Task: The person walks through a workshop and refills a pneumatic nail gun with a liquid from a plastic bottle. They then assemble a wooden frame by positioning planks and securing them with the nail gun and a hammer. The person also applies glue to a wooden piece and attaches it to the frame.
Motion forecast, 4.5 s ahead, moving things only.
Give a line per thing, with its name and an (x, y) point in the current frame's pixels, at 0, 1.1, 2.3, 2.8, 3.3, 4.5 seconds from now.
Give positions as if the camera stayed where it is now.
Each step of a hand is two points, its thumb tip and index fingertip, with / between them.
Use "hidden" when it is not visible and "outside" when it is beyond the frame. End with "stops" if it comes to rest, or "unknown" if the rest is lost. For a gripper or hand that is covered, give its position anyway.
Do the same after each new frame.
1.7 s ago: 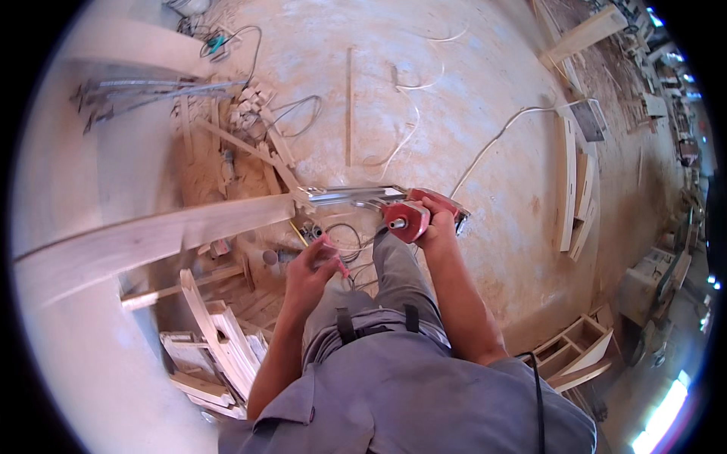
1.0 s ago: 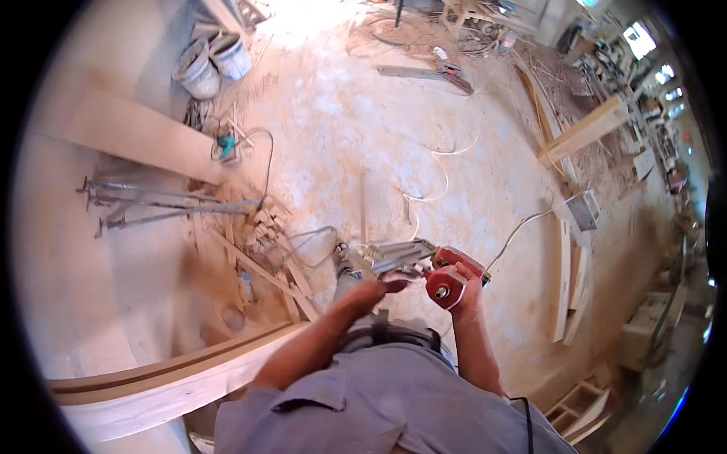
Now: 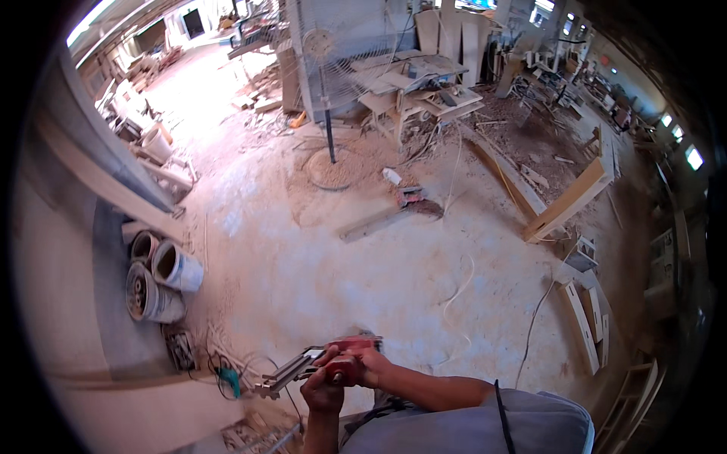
red pneumatic nail gun: (335, 361) (168, 232) (154, 148) (170, 108) (206, 74) (307, 7)
left hand: (318, 370)/(329, 355) (158, 234)/(162, 232) (147, 147)/(151, 147) (166, 106)/(167, 107) (203, 73)/(205, 73) (301, 3)/(305, 3)
right hand: (346, 355)/(334, 354) (393, 222)/(390, 227) (247, 169)/(250, 169) (248, 89)/(251, 90) (245, 109)/(246, 111) (305, 15)/(309, 13)

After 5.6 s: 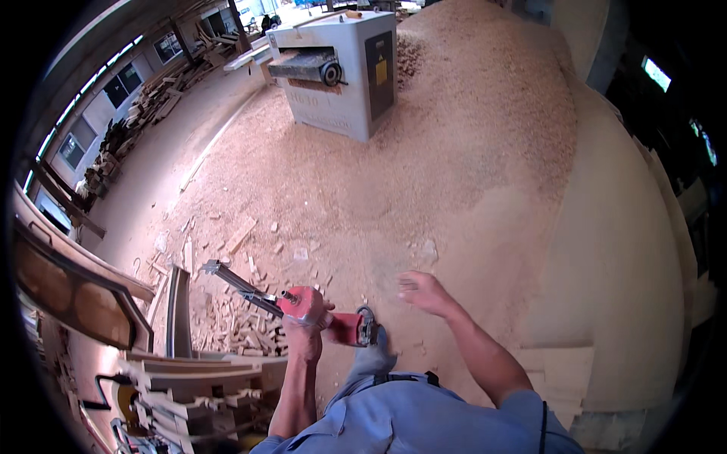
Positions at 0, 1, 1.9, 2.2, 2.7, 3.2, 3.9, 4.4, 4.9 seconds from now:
red pneumatic nail gun: (295, 309) (285, 105) (295, 40) (303, 41) (305, 51) (309, 51) (312, 55) stops
plastic oil bottle with yellow cap: (353, 15) (353, 15) (344, 14) (350, 14) (329, 16) (318, 28) stops
left hand: (332, 315)/(317, 297) (301, 108)/(296, 104) (306, 43)/(303, 39) (316, 41)/(312, 39) (314, 51)/(312, 48) (315, 51)/(314, 47) (318, 55)/(318, 51) stops
right hand: (400, 296)/(399, 278) (413, 94)/(415, 96) (355, 23)/(358, 15) (364, 17)/(368, 15) (349, 12)/(351, 14) (336, 21)/(338, 23) stops

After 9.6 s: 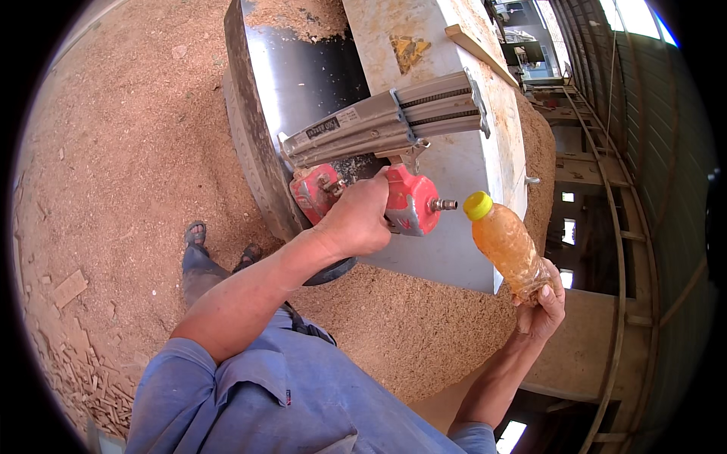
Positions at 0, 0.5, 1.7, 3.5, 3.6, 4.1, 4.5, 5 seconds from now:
red pneumatic nail gun: (377, 166) (376, 166) (377, 166) (376, 167) (376, 166) (370, 166) (365, 158) (329, 194)
plastic oil bottle with yellow cap: (508, 245) (506, 245) (506, 247) (504, 246) (504, 246) (511, 241) (541, 231) (513, 188)
left hand: (385, 217)/(396, 192) (385, 216)/(395, 192) (380, 217)/(395, 191) (383, 217)/(397, 194) (382, 216)/(396, 194) (378, 217)/(392, 193) (385, 211)/(396, 187) (358, 227)/(348, 191)
right hand: (545, 287)/(541, 258) (544, 287)/(540, 258) (542, 289)/(540, 260) (541, 285)/(539, 258) (541, 285)/(539, 258) (541, 283)/(536, 254) (536, 270)/(534, 256) (516, 224)/(527, 211)

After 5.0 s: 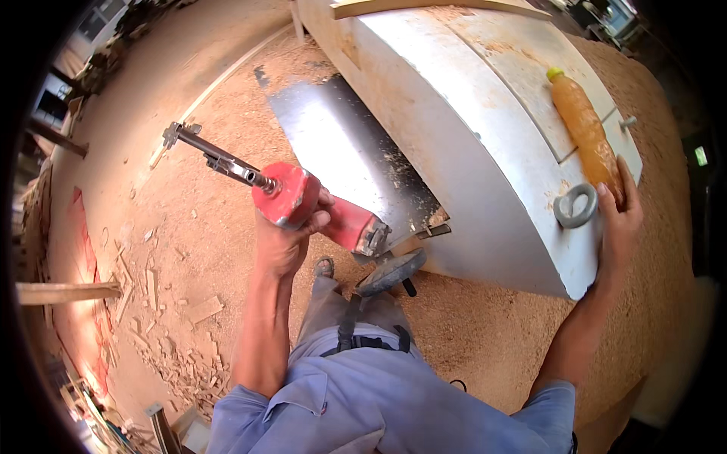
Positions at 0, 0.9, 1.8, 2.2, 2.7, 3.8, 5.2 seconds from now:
red pneumatic nail gun: (286, 195) (209, 389) (221, 432) outside outside outside outside
left hand: (333, 221)/(315, 190) (244, 400)/(222, 382) outside (360, 438)/(366, 437) outside outside outside
right hand: (609, 186)/(622, 164) (208, 392)/(210, 397) (218, 432)/(221, 434) outside outside outside outside

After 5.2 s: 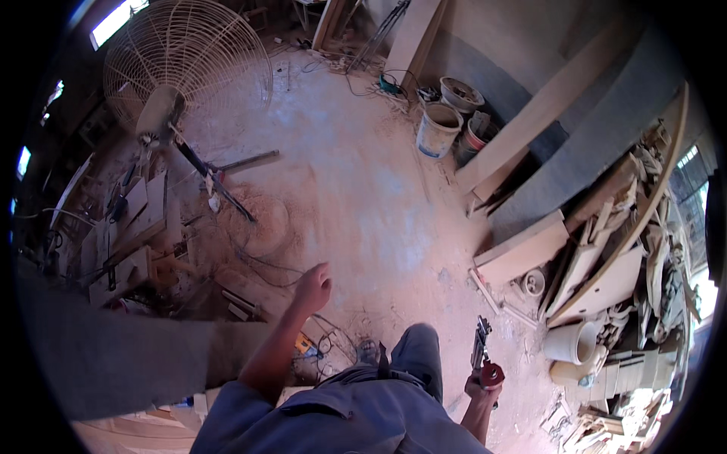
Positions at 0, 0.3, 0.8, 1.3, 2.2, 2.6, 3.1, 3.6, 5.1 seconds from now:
red pneumatic nail gun: (486, 365) (475, 272) (431, 131) (399, 79) (332, 25) (326, 31) (316, 37) (315, 48) (289, 5)
white air hose with metal coupler: hidden hidden (254, 119) (254, 119) (254, 119) (254, 119) (254, 119) (255, 122) (254, 54)
left hand: (332, 283)/(331, 268) (358, 204)/(356, 195) (323, 173)/(320, 176) (307, 84)/(304, 87) (265, 73)/(262, 77) (267, 33)/(263, 37) (281, 48)/(280, 53) (285, 73)/(286, 78) (275, 1)/(274, 5)
right hand: (493, 372)/(492, 371) (482, 273)/(479, 272) (438, 126)/(431, 126) (404, 77)/(398, 77) (336, 23)/(332, 24) (329, 29)/(327, 30) (321, 34)/(320, 37) (320, 46)/(320, 47) (293, 2)/(293, 3)

